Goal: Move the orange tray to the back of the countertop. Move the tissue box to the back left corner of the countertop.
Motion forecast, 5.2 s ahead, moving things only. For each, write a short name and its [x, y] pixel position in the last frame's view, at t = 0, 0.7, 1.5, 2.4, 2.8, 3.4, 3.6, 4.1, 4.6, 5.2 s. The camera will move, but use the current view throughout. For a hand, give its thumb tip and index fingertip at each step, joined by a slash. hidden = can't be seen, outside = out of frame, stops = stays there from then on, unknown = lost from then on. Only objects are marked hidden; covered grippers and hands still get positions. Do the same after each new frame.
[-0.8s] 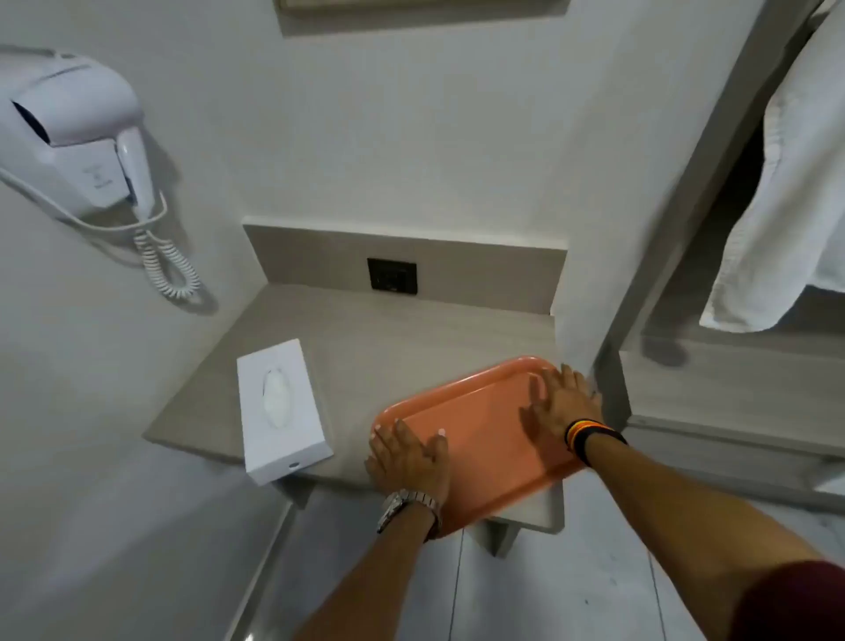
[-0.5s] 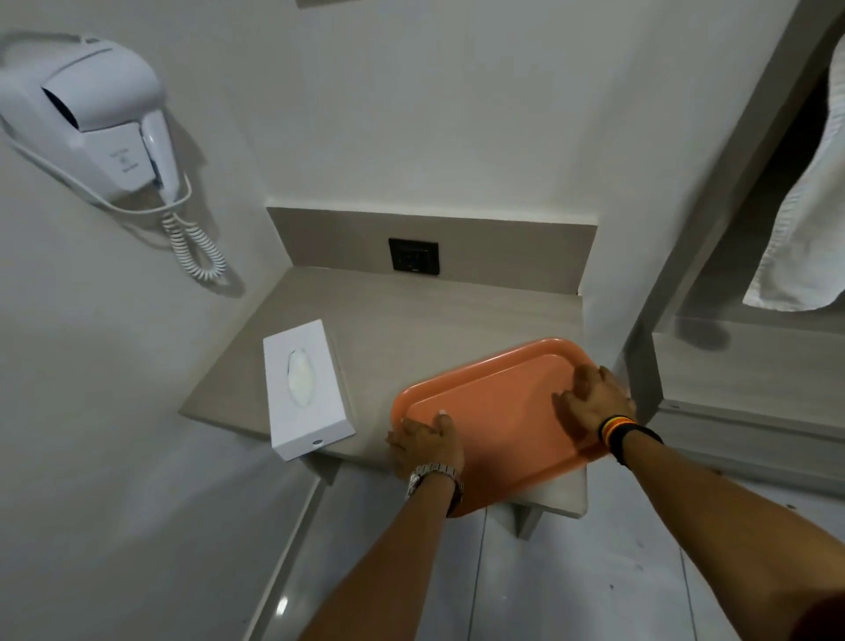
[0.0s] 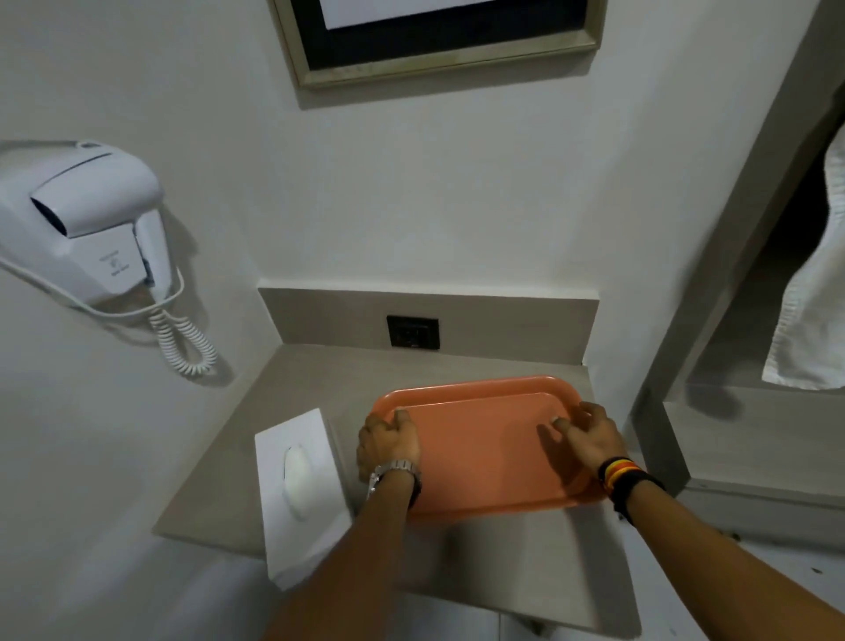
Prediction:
orange tray: [485, 447] [443, 404] [447, 397] stops
white tissue box: [302, 492] [302, 492] [302, 492] [302, 492] [302, 492] [307, 489] [297, 466] [276, 389] [272, 379] [255, 373]
left hand: [396, 410]/[380, 419] [378, 369]/[371, 367] [422, 476]/[408, 439] [407, 455]/[399, 419] [320, 464]/[294, 435] [266, 467]/[276, 481] [261, 441]/[270, 450] [253, 360]/[253, 371] [255, 374]/[249, 368] [295, 448]/[276, 421]
right hand: [552, 420]/[579, 407] [496, 389]/[524, 389] [452, 494]/[469, 449] [445, 471]/[464, 431] [380, 457]/[386, 412] [289, 488]/[320, 444] [283, 459]/[313, 422] [265, 379]/[301, 364] [278, 383]/[301, 365] [314, 491]/[327, 452]

